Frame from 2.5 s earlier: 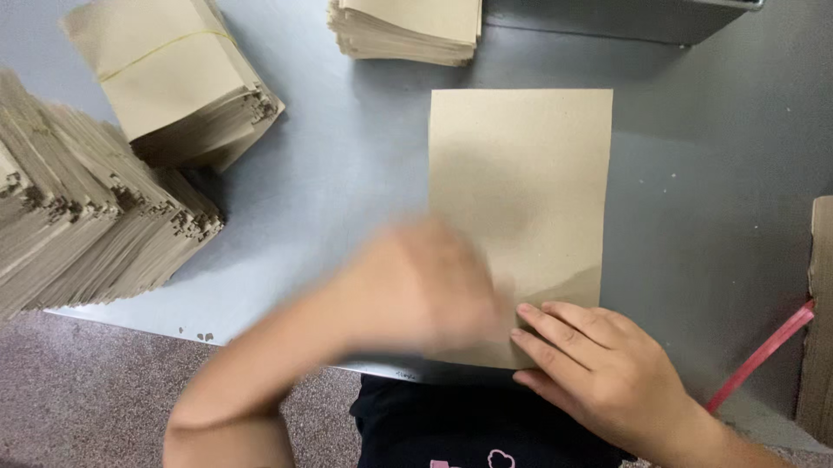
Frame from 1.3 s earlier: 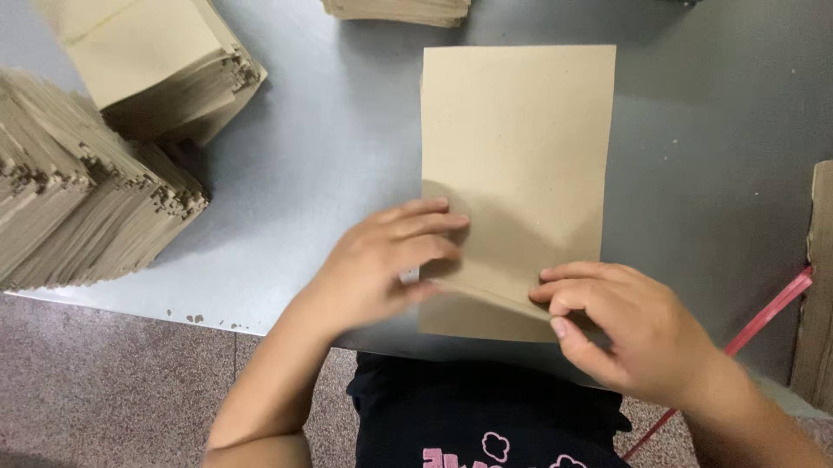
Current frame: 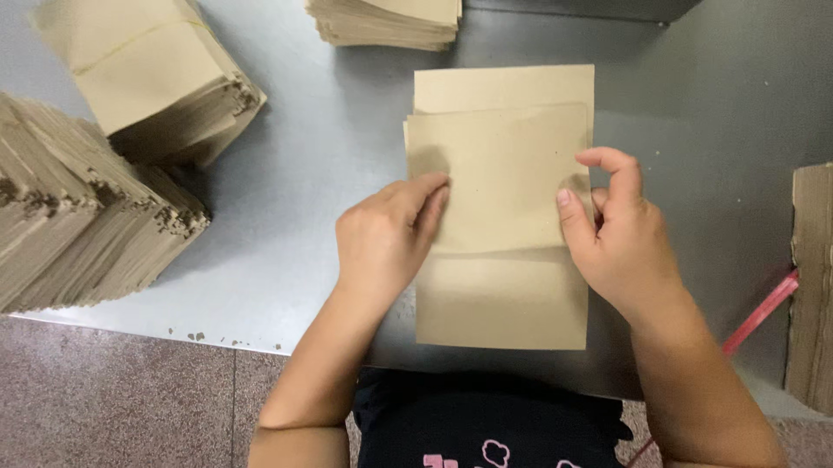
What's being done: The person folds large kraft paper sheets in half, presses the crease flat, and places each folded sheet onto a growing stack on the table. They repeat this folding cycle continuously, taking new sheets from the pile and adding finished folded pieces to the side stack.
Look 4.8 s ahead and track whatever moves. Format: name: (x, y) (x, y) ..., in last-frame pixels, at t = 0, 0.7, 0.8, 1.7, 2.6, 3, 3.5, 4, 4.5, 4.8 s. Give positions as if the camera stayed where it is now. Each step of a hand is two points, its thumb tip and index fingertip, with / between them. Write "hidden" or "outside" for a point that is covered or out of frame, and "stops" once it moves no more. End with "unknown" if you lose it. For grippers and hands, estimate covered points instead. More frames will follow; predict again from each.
kraft paper sheet: (501, 182) (498, 182) (498, 181) (314, 153) stops
kraft paper sheet: (501, 299) (501, 299) (501, 299) (508, 200) (506, 204) (504, 204) (504, 198) (536, 216) (509, 208) (507, 206)
left hand: (443, 191)/(441, 180) (452, 249)/(403, 169) (442, 250)/(398, 166) (463, 322)/(458, 276) (461, 377)/(471, 317) (461, 353)/(463, 323) (472, 321)/(470, 302) (454, 251)/(433, 196) (449, 237)/(449, 218) (460, 255)/(449, 219)
right hand: (564, 198)/(587, 162) (524, 304)/(522, 262) (574, 282)/(574, 251) (525, 361)/(519, 335) (535, 371)/(532, 342) (533, 361)/(524, 332) (547, 329)/(536, 319) (574, 277)/(591, 243) (575, 257)/(623, 184) (562, 261)/(566, 232)

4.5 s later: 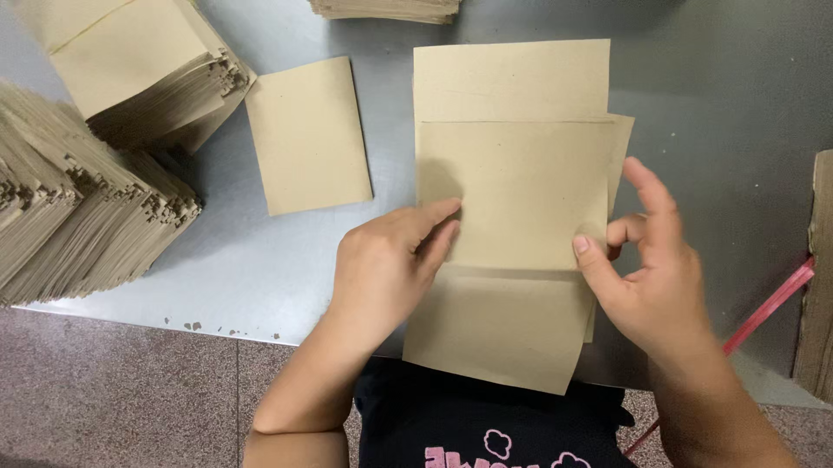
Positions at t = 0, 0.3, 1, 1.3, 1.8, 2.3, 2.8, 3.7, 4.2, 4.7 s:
kraft paper sheet: (310, 137) (310, 137) (310, 137) (310, 137) (310, 137) (332, 134) (346, 138) (379, 150) stops
kraft paper sheet: (514, 195) (512, 194) (512, 196) (390, 130) (338, 119) (349, 193) (289, 150) (302, 169) stops
kraft paper sheet: (497, 322) (497, 322) (497, 322) (514, 241) (508, 230) (510, 220) (512, 200) (519, 184) (510, 189) (512, 187)
left hand: (451, 224)/(451, 205) (462, 244)/(451, 206) (463, 276)/(470, 228) (308, 174)/(313, 157) (380, 172)/(356, 153) (335, 233)/(343, 208) (308, 213)/(294, 168) (435, 332)/(427, 299) (460, 353)/(468, 313) (460, 357)/(478, 305)
right hand: (580, 244)/(633, 168) (567, 248)/(573, 219) (586, 308)/(601, 264) (549, 321)/(551, 283) (529, 337)/(524, 295) (526, 371)/(523, 288) (529, 342)/(507, 293) (548, 285)/(531, 269) (526, 345)/(528, 286) (531, 348)/(531, 288)

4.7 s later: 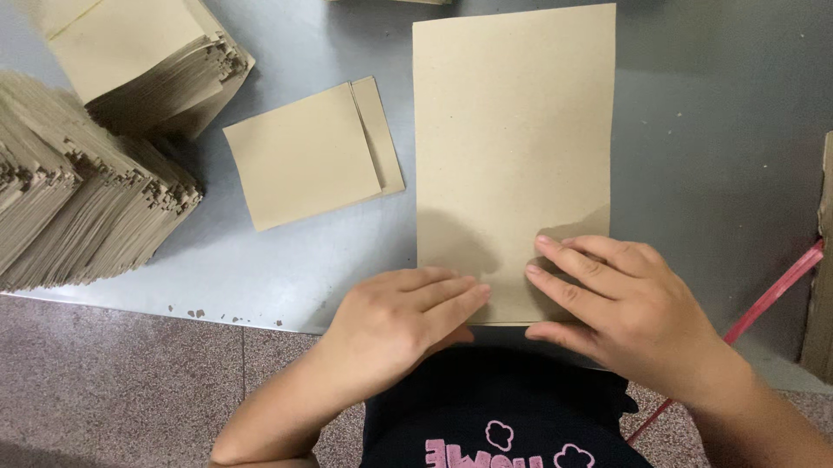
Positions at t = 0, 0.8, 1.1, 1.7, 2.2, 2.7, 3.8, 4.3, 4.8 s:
kraft paper sheet: (513, 169) (513, 171) (514, 180) (518, 210) (511, 244) (506, 182) (401, 142) (318, 153) (318, 153)
kraft paper sheet: hidden hidden hidden hidden (509, 59) (509, 59) (509, 59) (509, 171) (510, 170)
left hand: (462, 344)/(480, 291) (452, 311)/(478, 273) (450, 302)/(481, 274) (417, 265)/(448, 240) (455, 288)/(458, 255) (444, 235)/(443, 200) (365, 236)/(386, 202) (418, 277)/(405, 251) (470, 335)/(468, 306)
right hand: (534, 334)/(533, 274) (531, 341)/(526, 278) (544, 324)/(530, 302) (574, 308)/(568, 261) (577, 278)/(579, 226) (577, 240)/(601, 174) (529, 338)/(528, 304) (530, 342)/(536, 309) (531, 330)/(529, 299)

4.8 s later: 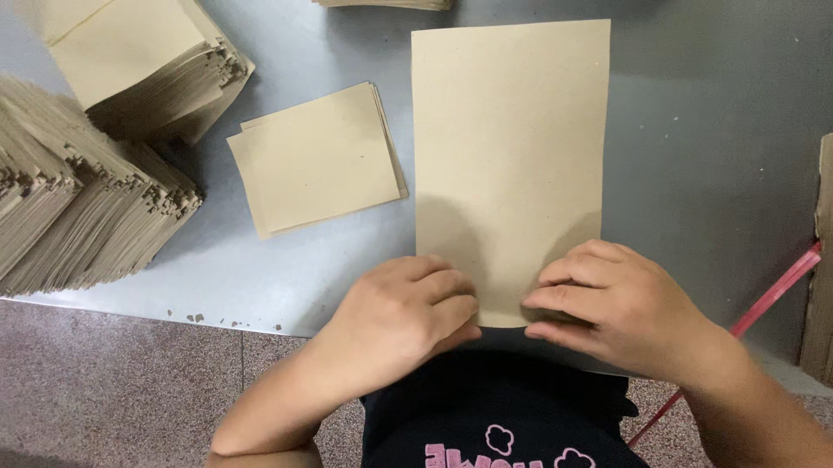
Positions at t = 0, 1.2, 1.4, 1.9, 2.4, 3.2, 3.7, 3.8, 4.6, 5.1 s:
kraft paper sheet: (509, 174) (508, 174) (499, 174) (500, 175) (505, 174) (312, 165) stops
kraft paper sheet: hidden (505, 289) (505, 289) (505, 289) (505, 289) (514, 175) (519, 178) (523, 163) (505, 164) (504, 166)
left hand: (469, 339)/(468, 309) (439, 229)/(391, 133) (442, 218)/(441, 165) (469, 251)/(438, 178) (474, 268)/(492, 235) (436, 351)/(446, 253) (462, 232)/(432, 152) (453, 209)/(388, 120) (461, 238)/(421, 146) (446, 254)/(475, 214)
right hand: (530, 334)/(529, 303) (577, 223)/(591, 224) (575, 217)/(619, 148) (491, 296)/(491, 249) (536, 342)/(540, 307) (539, 335)/(538, 317) (587, 252)/(620, 186) (580, 224)/(643, 145) (518, 278)/(515, 244) (524, 328)/(517, 291)

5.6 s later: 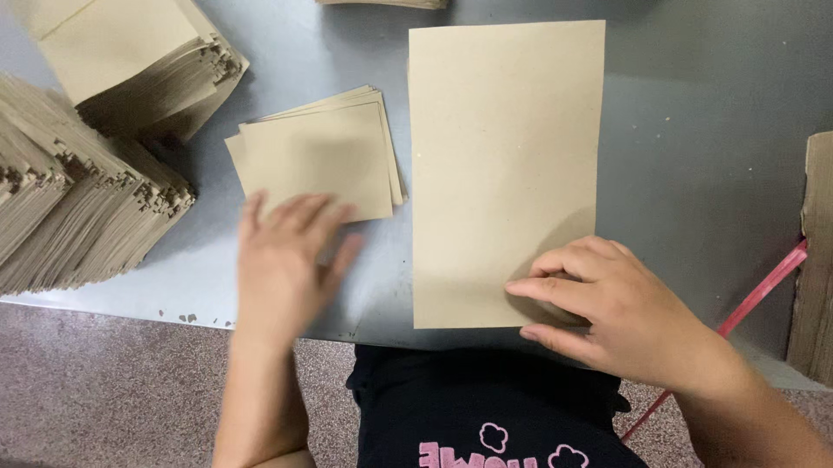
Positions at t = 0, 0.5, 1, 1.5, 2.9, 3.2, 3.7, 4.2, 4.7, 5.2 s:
kraft paper sheet: (505, 174) (506, 174) (506, 172) (505, 215) (503, 184) (504, 185) (508, 186) (369, 151) (314, 175) (314, 175)
kraft paper sheet: hidden hidden hidden hidden (506, 68) (506, 68) (506, 68) (506, 68) (509, 173) (531, 194)
left hand: (355, 249)/(352, 216) (459, 342)/(468, 297) (442, 321)/(470, 269) (421, 256)/(455, 243) (441, 218)/(449, 192) (452, 228)/(456, 191) (443, 264)/(423, 178) (338, 244)/(363, 206) (444, 331)/(450, 282) (454, 240)/(438, 199)
right hand: (528, 336)/(510, 291) (536, 344)/(514, 288) (532, 322)/(515, 291) (577, 303)/(566, 264) (565, 219)/(591, 173) (554, 226)/(583, 171) (558, 296)/(557, 262) (515, 337)/(514, 309) (520, 326)/(525, 313) (570, 268)/(591, 205)

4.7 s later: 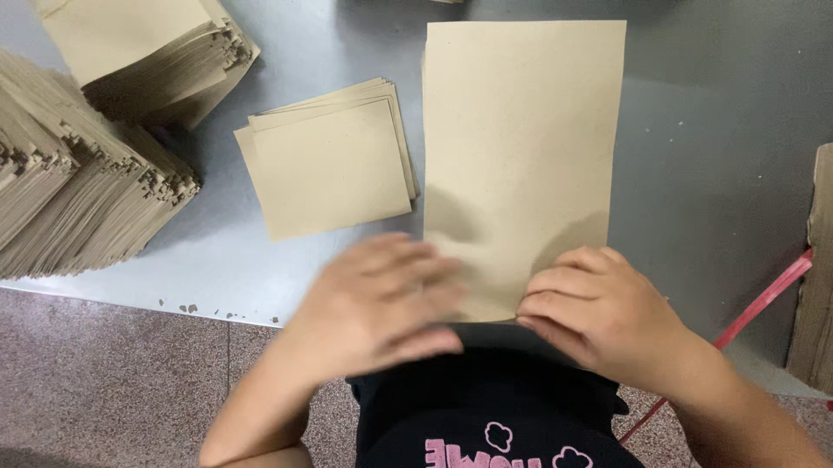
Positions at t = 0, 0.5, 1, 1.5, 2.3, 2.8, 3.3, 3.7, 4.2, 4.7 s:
kraft paper sheet: (521, 172) (541, 194) (526, 169) (523, 169) (517, 168) (334, 172) stops
kraft paper sheet: hidden (510, 286) (510, 286) (510, 286) (510, 286) (510, 286) (524, 175) (509, 232) (511, 189) (507, 187)
left hand: (448, 329)/(457, 279) (461, 238)/(447, 196) (463, 190)/(457, 152) (476, 210)/(456, 159) (450, 253)/(498, 206) (324, 242)/(333, 234) (448, 318)/(478, 267) (428, 267)/(446, 249) (442, 217)/(406, 235) (436, 214)/(396, 174)
right hand: (524, 326)/(529, 313) (575, 270)/(599, 208) (581, 226)/(632, 148) (578, 224)/(621, 154) (520, 332)/(519, 297) (520, 336)/(512, 297) (524, 329)/(523, 314) (662, 378)/(580, 260) (564, 229)/(651, 150) (534, 234)/(538, 222)

